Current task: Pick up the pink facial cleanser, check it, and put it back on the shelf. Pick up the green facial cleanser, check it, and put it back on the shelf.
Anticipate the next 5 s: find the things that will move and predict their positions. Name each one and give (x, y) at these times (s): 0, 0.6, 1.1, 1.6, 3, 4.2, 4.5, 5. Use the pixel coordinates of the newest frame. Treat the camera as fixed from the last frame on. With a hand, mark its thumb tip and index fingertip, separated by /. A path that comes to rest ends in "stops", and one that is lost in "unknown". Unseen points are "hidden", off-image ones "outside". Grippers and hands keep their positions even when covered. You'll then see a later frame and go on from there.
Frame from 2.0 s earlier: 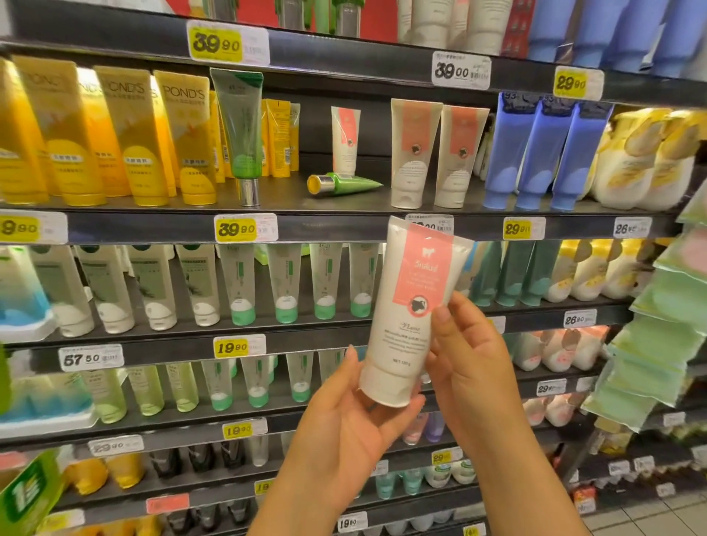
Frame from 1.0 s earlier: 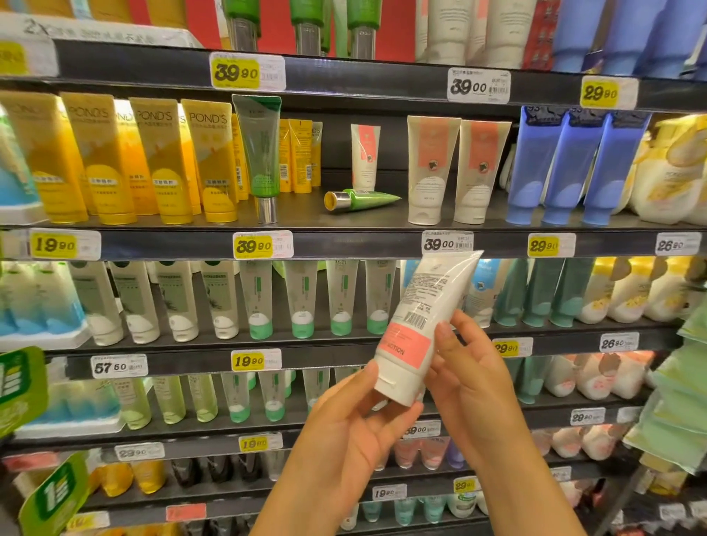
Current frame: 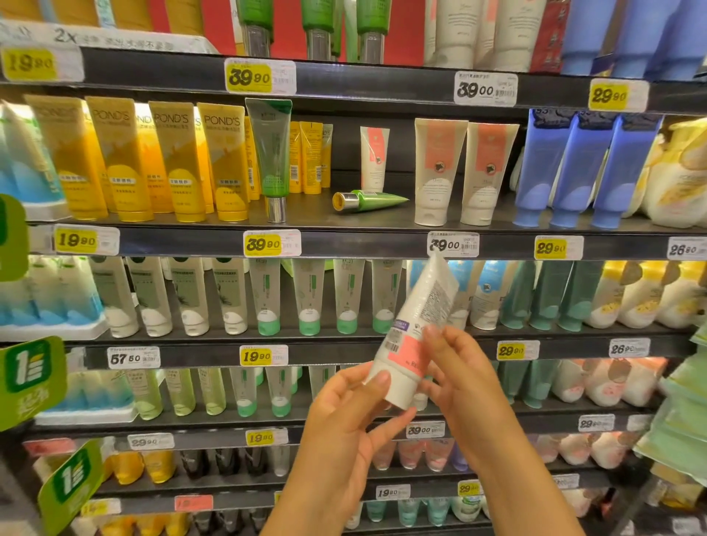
pink and white cleanser tube: (418, 332) (416, 337) (424, 341) (424, 346) (463, 340) (357, 176) (381, 173) (386, 173)
left hand: (391, 382)/(387, 371) (363, 366)/(396, 371) (389, 381)/(415, 376) (398, 396)/(384, 355) (458, 389)/(436, 385) (355, 223)/(354, 211) (346, 213)/(346, 205) (355, 184)/(349, 172)
right hand: (426, 332)/(413, 323) (426, 336)/(403, 323) (433, 339)/(409, 320) (438, 336)/(406, 327) (466, 346)/(444, 316) (354, 194)/(365, 182) (368, 196)/(397, 164) (367, 203)/(405, 165)

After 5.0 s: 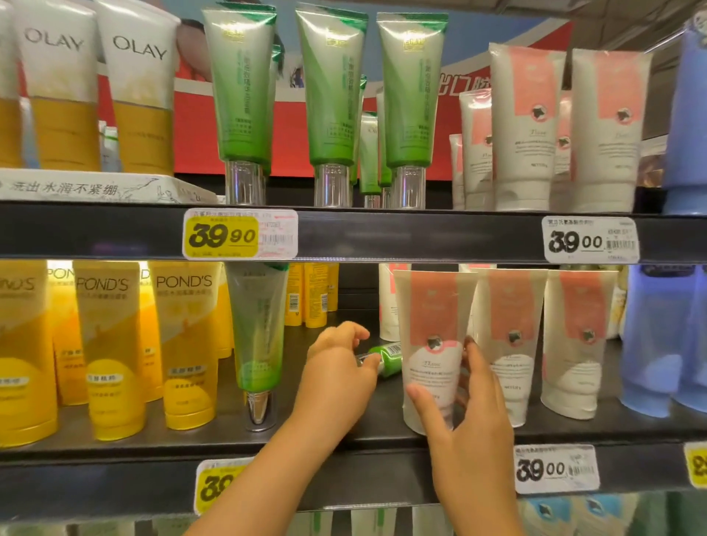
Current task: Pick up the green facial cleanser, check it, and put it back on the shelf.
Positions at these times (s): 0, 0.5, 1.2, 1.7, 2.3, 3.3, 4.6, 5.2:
green cleanser tube with silver cap: (384, 359) (386, 359) (374, 357) (357, 377) (364, 438) outside outside outside
left hand: (379, 347)/(370, 326) (386, 367)/(367, 360) (371, 371)/(370, 386) (346, 407)/(357, 421) outside/(332, 513) outside unknown
right hand: (402, 389)/(458, 330) (399, 394)/(456, 337) (409, 384)/(462, 338) (415, 382)/(463, 341) (357, 456)/(348, 422) outside unknown

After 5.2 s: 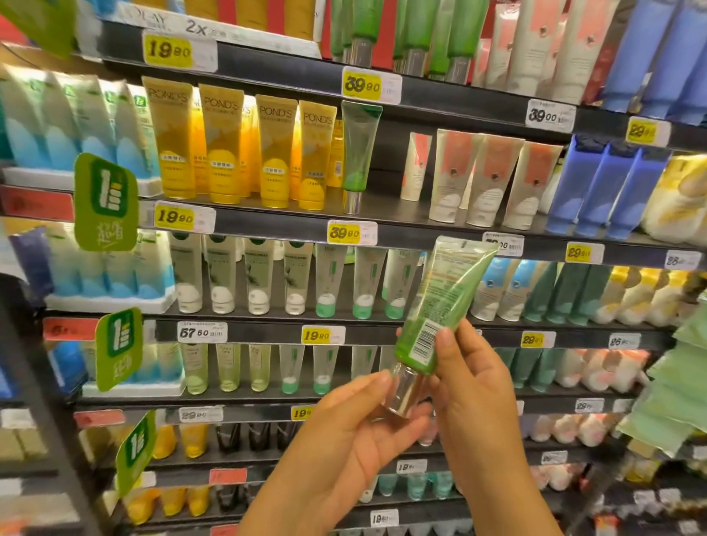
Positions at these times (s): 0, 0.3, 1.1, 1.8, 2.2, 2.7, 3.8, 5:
green cleanser tube with silver cap: (437, 320) (432, 323) (454, 323) (462, 322) (459, 329) (467, 344) (509, 332) (416, 175)
left hand: (399, 384)/(425, 379) (402, 394)/(418, 382) (435, 393)/(436, 375) (429, 382)/(453, 386) (432, 397)/(450, 393) (436, 411)/(428, 368) (457, 389)/(442, 353) (425, 231)/(418, 208)
right hand: (435, 332)/(418, 306) (432, 332)/(412, 311) (460, 328)/(447, 305) (464, 330)/(446, 308) (456, 337)/(436, 317) (468, 339)/(440, 336) (505, 350)/(491, 314) (414, 184)/(419, 168)

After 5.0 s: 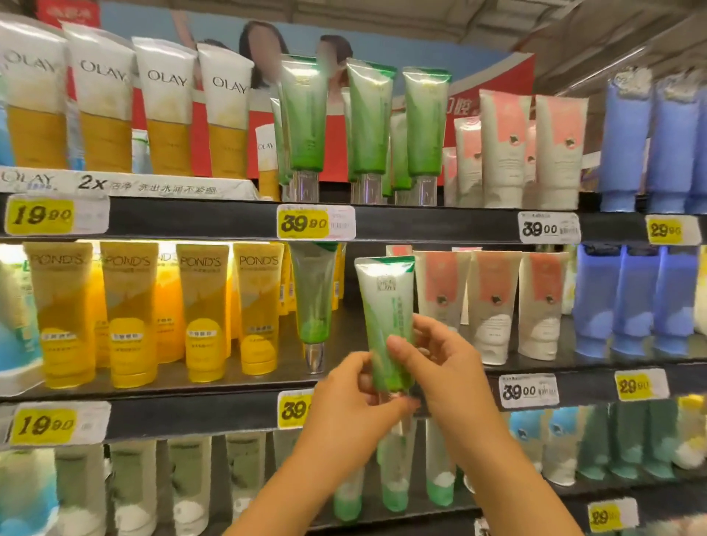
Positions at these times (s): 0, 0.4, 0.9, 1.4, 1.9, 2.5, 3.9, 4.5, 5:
green cleanser tube with silver cap: (388, 329) (377, 303) (374, 303) (375, 305) (376, 302) (376, 296) stops
green cleanser tube with silver cap: (314, 306) (314, 306) (314, 306) (314, 306) (314, 306) (313, 303) (389, 513) outside outside
left hand: (415, 403)/(400, 368) (396, 349)/(383, 324) (389, 342)/(362, 310) (388, 341)/(363, 310) (387, 340)/(362, 309) (333, 334)/(303, 313) outside outside outside
right hand: (388, 338)/(392, 315) (436, 324)/(456, 300) (413, 336)/(465, 306) (419, 337)/(459, 307) (427, 338)/(462, 305) (362, 347)/(360, 324) (390, 499)/(371, 474) outside/(289, 510) outside

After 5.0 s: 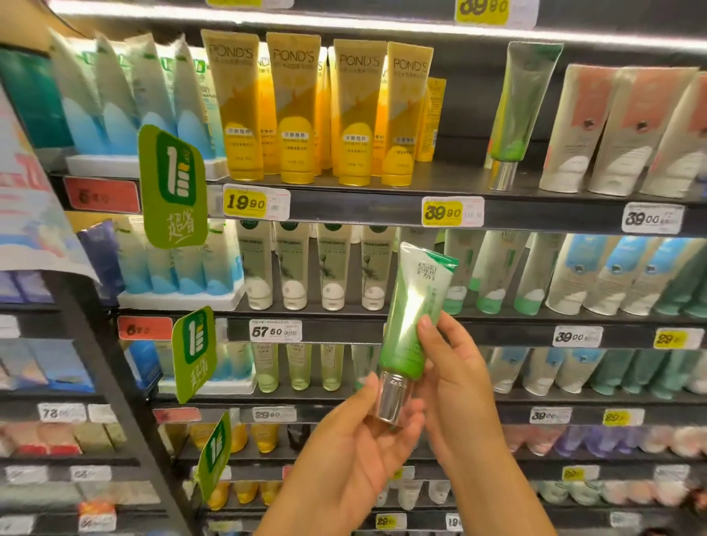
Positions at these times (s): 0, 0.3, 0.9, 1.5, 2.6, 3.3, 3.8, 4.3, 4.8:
green cleanser tube with silver cap: (412, 329) (403, 335) (427, 348) (431, 358) (409, 345) (425, 344) (431, 353) (423, 355) (421, 343)
left hand: (387, 380)/(418, 381) (383, 398)/(401, 393) (388, 405)/(419, 408) (377, 409)/(405, 410) (375, 410)/(399, 406) (384, 413)/(420, 422) (390, 411)/(387, 386) (376, 413)/(376, 378) (384, 418)/(373, 385)
right hand: (415, 321)/(409, 305) (415, 326)/(401, 322) (434, 336)/(398, 326) (448, 348)/(417, 330) (425, 333)/(400, 320) (447, 336)/(415, 311) (440, 342)/(408, 345) (432, 354)/(413, 339) (441, 337)/(413, 320)

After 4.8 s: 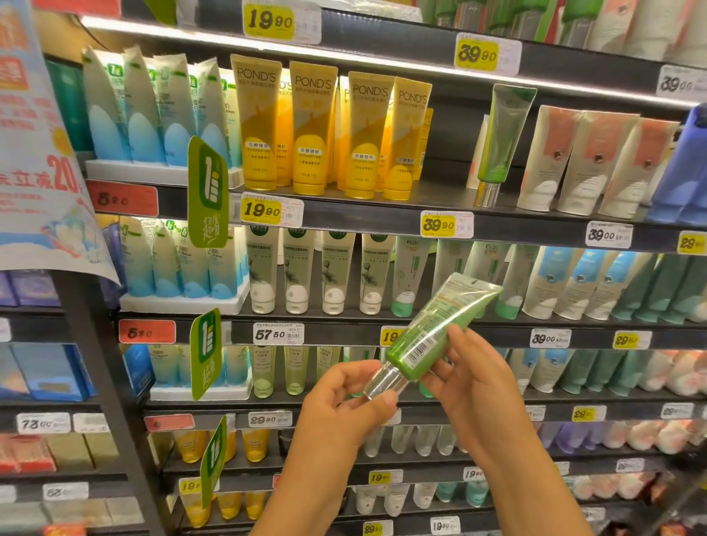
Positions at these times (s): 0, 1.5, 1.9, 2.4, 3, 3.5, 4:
green cleanser tube with silver cap: (502, 145) (502, 145) (502, 145) (502, 145) (502, 145) (492, 159) (493, 158)
green cleanser tube with silver cap: (432, 334) (504, 286) (519, 216) (482, 161) (463, 149) (455, 154) (454, 153)
left hand: (400, 401)/(388, 372) (480, 354)/(503, 351) (498, 272)/(505, 269) (489, 206)/(473, 182) (472, 188)/(463, 159) (465, 185)/(446, 153) (464, 185)/(445, 157)
right hand: (449, 328)/(421, 316) (508, 287)/(495, 271) (519, 221)/(512, 201) (483, 166)/(478, 148) (493, 146)/(503, 129) (473, 178)/(498, 153) (475, 176)/(500, 151)

